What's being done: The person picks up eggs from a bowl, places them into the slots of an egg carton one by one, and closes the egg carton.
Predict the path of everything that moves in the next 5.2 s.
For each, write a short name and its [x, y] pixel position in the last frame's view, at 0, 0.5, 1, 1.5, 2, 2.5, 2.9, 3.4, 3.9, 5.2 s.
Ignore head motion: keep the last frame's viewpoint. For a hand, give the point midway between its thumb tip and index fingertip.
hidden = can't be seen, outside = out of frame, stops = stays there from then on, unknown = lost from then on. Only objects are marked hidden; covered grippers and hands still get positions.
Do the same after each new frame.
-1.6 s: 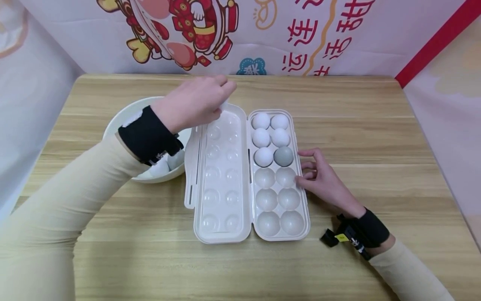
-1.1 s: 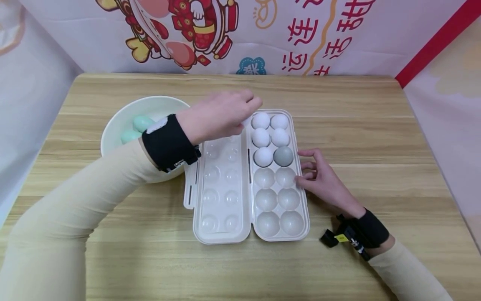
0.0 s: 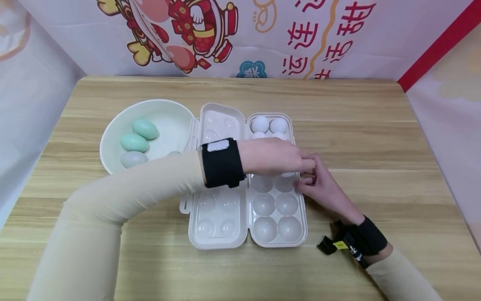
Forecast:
white egg: [288, 173] [286, 183] [285, 186] [284, 186] [285, 181] stops
left hand: [292, 169] [293, 181] [292, 183] [292, 182] [289, 179] [275, 161] [240, 153] [224, 145] [196, 138] [166, 133]

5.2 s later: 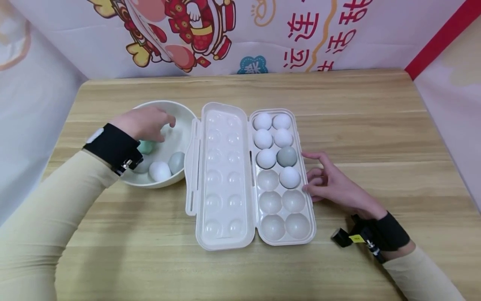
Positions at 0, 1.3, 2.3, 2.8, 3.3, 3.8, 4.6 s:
green egg: hidden [155, 134] [164, 125] [176, 119] [192, 120] [218, 130] [270, 149]
left hand: [167, 134] [151, 133] [168, 131] [177, 126] [194, 126] [218, 137] [268, 150]

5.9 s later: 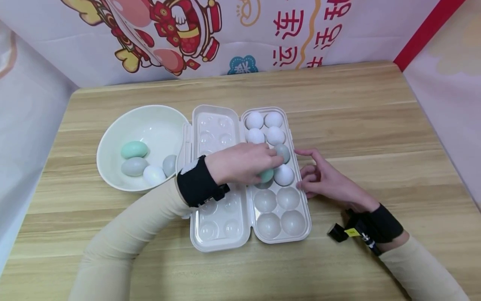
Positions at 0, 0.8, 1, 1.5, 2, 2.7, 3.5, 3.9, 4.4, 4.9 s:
left hand: [263, 173] [263, 172] [264, 172] [263, 164] [257, 158] [235, 137] [195, 128] [173, 129] [155, 132] [147, 140]

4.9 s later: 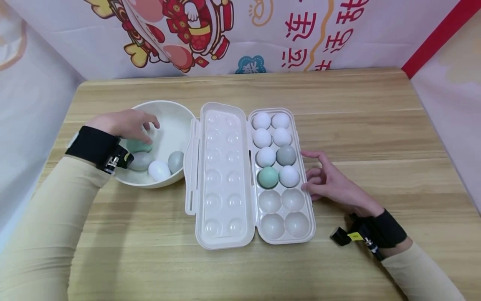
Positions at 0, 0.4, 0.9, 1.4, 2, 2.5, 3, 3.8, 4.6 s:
green egg: [139, 145] [139, 145] [140, 146] [149, 140] [162, 131] [172, 124] [185, 122] [227, 132] [273, 161]
left hand: [154, 136] [151, 141] [148, 146] [158, 139] [171, 133] [178, 128] [190, 127] [226, 138] [271, 158]

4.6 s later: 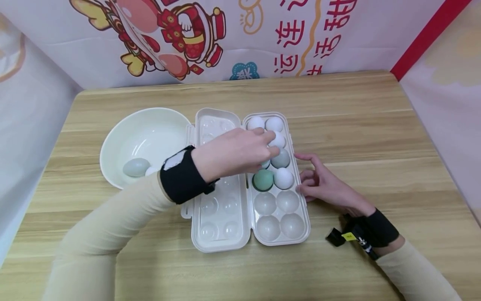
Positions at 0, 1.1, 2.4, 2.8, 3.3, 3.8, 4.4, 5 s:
green egg: [265, 162] hidden [287, 201] stops
left hand: [263, 160] [292, 197] [281, 189] [266, 168] [225, 137] [178, 132] [151, 149] [137, 161]

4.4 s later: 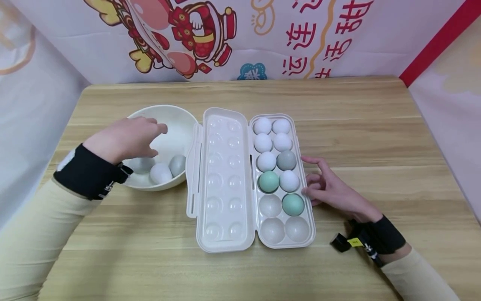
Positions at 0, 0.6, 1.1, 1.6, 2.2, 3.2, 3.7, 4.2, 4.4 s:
grey egg: [141, 165] [141, 165] [141, 165] [143, 161] [146, 156] [157, 143] [172, 139] [195, 142] [208, 146]
left hand: [159, 147] [144, 158] unknown

